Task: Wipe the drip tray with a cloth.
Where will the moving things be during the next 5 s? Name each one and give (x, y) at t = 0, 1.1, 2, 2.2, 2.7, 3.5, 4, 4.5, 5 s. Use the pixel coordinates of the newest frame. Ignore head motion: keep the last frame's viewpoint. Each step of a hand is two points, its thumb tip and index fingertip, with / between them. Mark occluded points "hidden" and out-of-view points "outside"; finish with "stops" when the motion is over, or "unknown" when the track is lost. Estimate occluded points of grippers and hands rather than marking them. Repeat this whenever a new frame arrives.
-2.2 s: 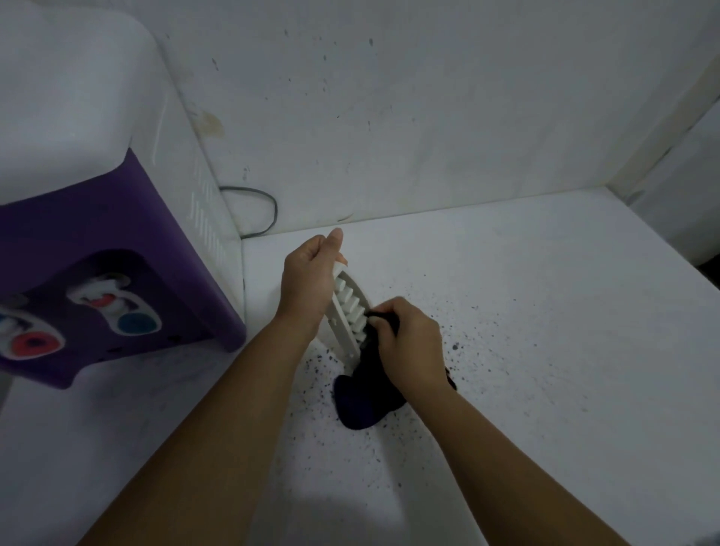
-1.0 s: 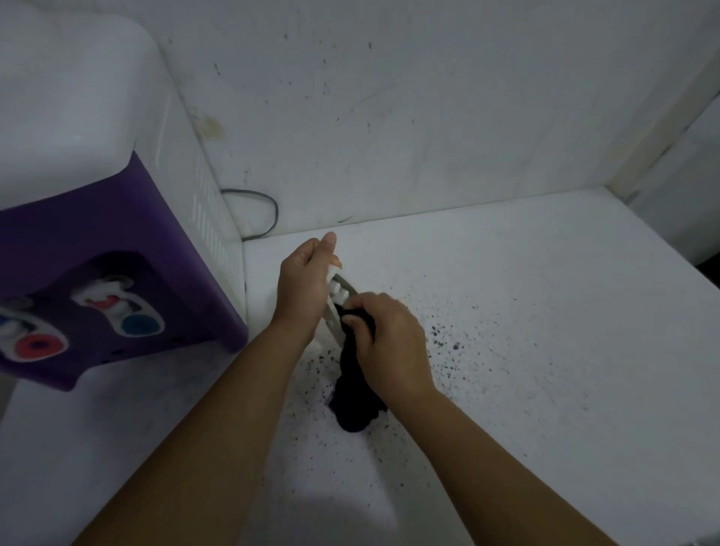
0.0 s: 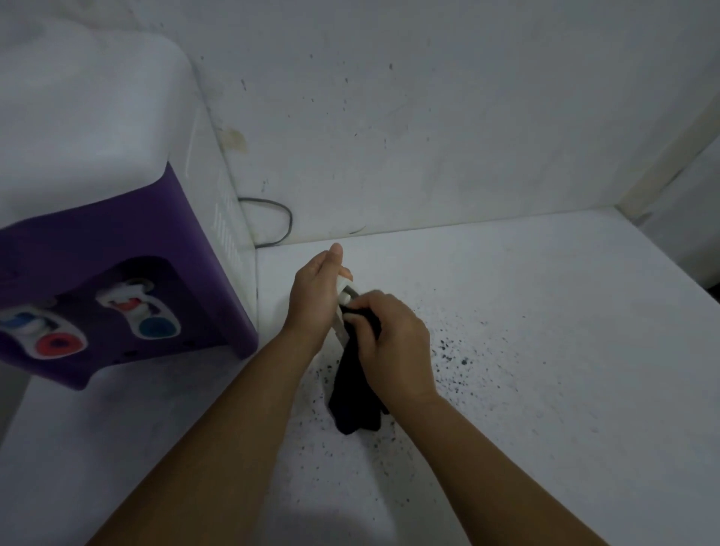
white slotted drip tray: (342, 311) (358, 326) (361, 322) (365, 324) (365, 326) (367, 326) (358, 318) (362, 322) (360, 324)
dark purple cloth: (356, 383) (364, 400) (371, 382) (370, 392) (372, 397) (369, 401) (368, 374) (369, 380) (368, 390)
left hand: (332, 242)/(349, 275) (338, 240)/(351, 274) (358, 239)/(364, 274) (357, 240)/(362, 274) (354, 240)/(361, 276) (353, 239)/(361, 271) (352, 239)/(360, 270) (358, 240)/(365, 270) (347, 241)/(354, 273)
right hand: (356, 313)/(350, 310) (379, 355)/(374, 356) (386, 311)/(383, 312) (398, 345)/(394, 349) (411, 371)/(404, 373) (391, 353)/(385, 356) (380, 301)/(376, 300) (389, 313)/(382, 306) (395, 343)/(390, 345)

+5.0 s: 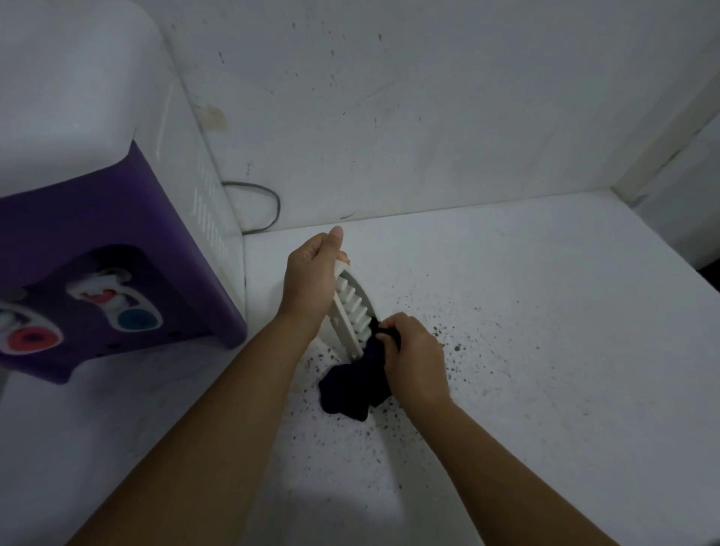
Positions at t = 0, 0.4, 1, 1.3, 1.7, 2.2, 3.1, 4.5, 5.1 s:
white slotted drip tray: (350, 313) (359, 321) (439, 304) (450, 310) (439, 310) (448, 306) (438, 309) (461, 310) (462, 312)
dark purple cloth: (359, 379) (370, 395) (390, 394) (392, 394) (411, 353) (430, 364) (420, 369) (426, 360) (422, 370)
left hand: (335, 226)/(343, 259) (340, 224)/(349, 260) (368, 312)/(350, 319) (349, 375)/(331, 386) (399, 261)/(398, 280) (434, 291)/(427, 272) (421, 298)/(412, 293) (432, 344)/(426, 341) (433, 342)/(431, 328)
right hand: (387, 331)/(381, 333) (407, 370)/(396, 363) (428, 308)/(449, 289) (447, 303)/(465, 299) (443, 300)/(451, 289) (446, 305)/(452, 291) (440, 306)/(444, 291) (461, 313)/(467, 301) (463, 313)/(469, 301)

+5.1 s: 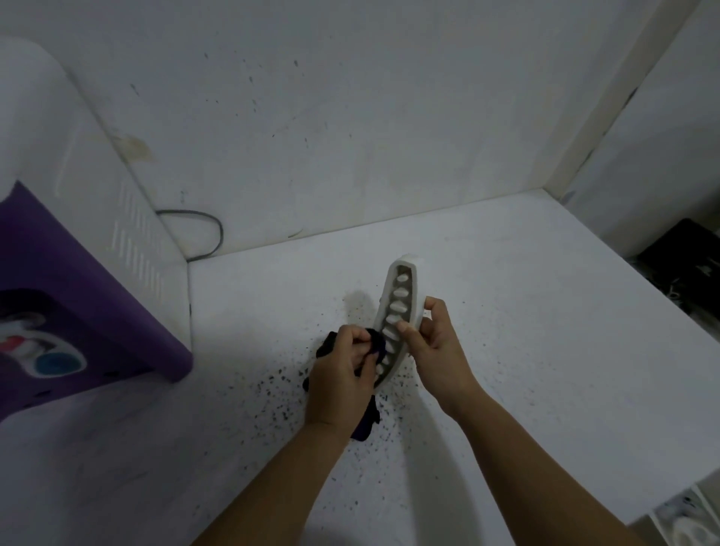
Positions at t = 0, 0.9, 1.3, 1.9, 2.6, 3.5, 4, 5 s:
white slotted drip tray: (398, 319) (391, 315) (389, 318) (388, 317) (368, 317) (320, 322) (287, 334) (289, 346)
dark purple cloth: (362, 381) (362, 379) (357, 386) (358, 399) (351, 398) (331, 404) (340, 400) (312, 357)
left hand: (375, 352)/(371, 337) (370, 283)/(373, 277) (364, 299)/(369, 299) (363, 323)/(365, 329) (338, 369)/(337, 372) (323, 322)/(317, 281) (270, 283)/(270, 280) (242, 246)/(278, 273)
right hand: (399, 320)/(405, 307) (387, 318)/(394, 304) (388, 318)/(397, 306) (388, 315)/(398, 302) (374, 327)/(380, 310) (337, 329)/(342, 291) (378, 387)/(377, 398) (300, 301)/(327, 285)

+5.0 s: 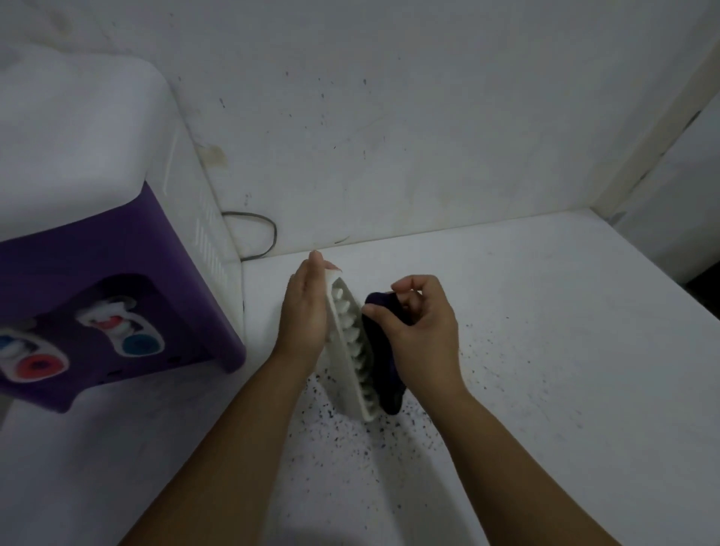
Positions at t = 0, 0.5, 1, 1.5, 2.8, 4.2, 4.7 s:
white slotted drip tray: (350, 344) (347, 352) (352, 376) (352, 373) (351, 369) (356, 373) (351, 365)
dark purple cloth: (385, 355) (374, 354) (369, 351) (357, 339) (383, 370) (363, 340) (367, 349)
left hand: (314, 248)/(342, 275) (312, 264)/(347, 290) (323, 281)/(345, 306) (325, 286)/(341, 305) (322, 280)/(341, 300) (332, 294)/(340, 307) (332, 279)/(345, 298)
right hand: (366, 303)/(392, 290) (365, 318)/(357, 313) (360, 345)/(357, 326) (363, 329)/(353, 323) (381, 397)/(375, 389) (363, 325)/(350, 315) (364, 334)/(354, 326)

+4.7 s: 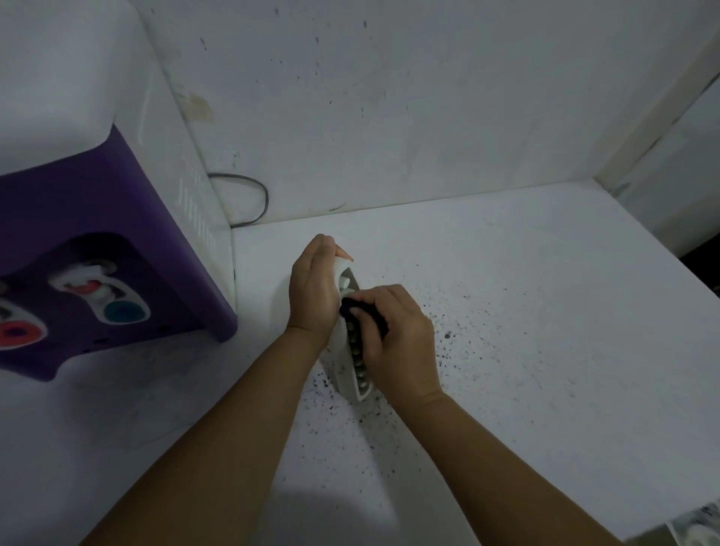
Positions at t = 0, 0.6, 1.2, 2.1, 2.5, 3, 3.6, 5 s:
white slotted drip tray: (348, 334) (333, 309) (334, 310) (343, 307) (348, 311) (342, 310) (344, 324) (412, 319)
dark purple cloth: (366, 317) (345, 327) (363, 352) (374, 339) (374, 348) (368, 344) (365, 323) (392, 364)
left hand: (328, 246)/(342, 265) (297, 220)/(327, 251) (303, 221)/(329, 247) (306, 211)/(338, 243) (310, 216)/(344, 245) (299, 217)/(333, 243) (301, 224)/(335, 251) (397, 270)/(408, 276)
right hand: (362, 303)/(351, 294) (351, 334)/(343, 324) (368, 328)/(361, 323) (378, 336)/(371, 329) (379, 341)/(373, 338) (373, 330)/(368, 328) (364, 290)/(356, 285) (410, 338)/(420, 325)

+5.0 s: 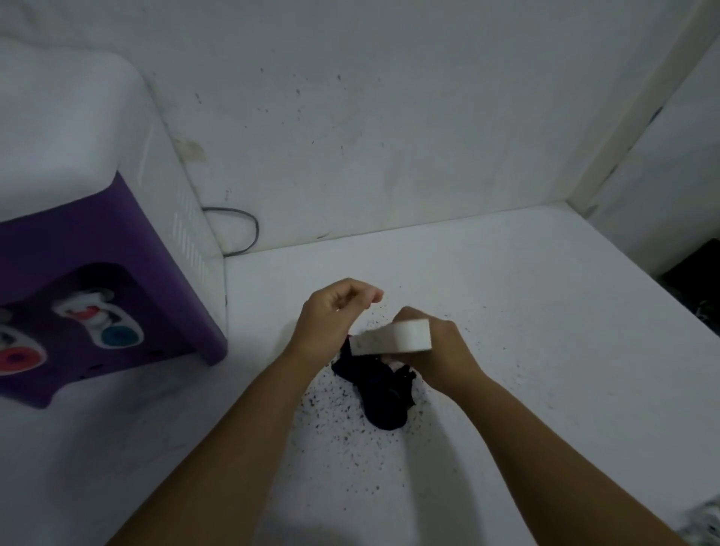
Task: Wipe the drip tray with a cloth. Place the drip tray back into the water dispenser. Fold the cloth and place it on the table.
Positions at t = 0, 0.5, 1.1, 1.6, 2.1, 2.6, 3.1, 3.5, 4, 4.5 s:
white slotted drip tray: (391, 338) (356, 300) (162, 397) (155, 382) (155, 378) (117, 382) (122, 383) stops
dark purple cloth: (380, 387) (380, 387) (380, 387) (380, 387) (380, 387) (380, 387) (380, 387) (381, 385) (402, 360) (441, 310)
left hand: (371, 290)/(381, 296) (280, 312)/(270, 310) (55, 418)/(53, 414) (43, 417)/(43, 403) (56, 408)/(46, 409) (160, 358)/(152, 372) (334, 340)/(321, 343) (367, 363)/(357, 354) (390, 323)/(402, 320) (415, 332)/(392, 297)
right hand: (388, 355)/(396, 341) (338, 311)/(345, 303) (195, 368)/(201, 380) (195, 373)/(202, 371) (200, 364)/(205, 367) (239, 326)/(244, 340) (370, 352)/(383, 342) (399, 384)/(401, 357) (418, 310)/(407, 314) (445, 233)/(454, 247)

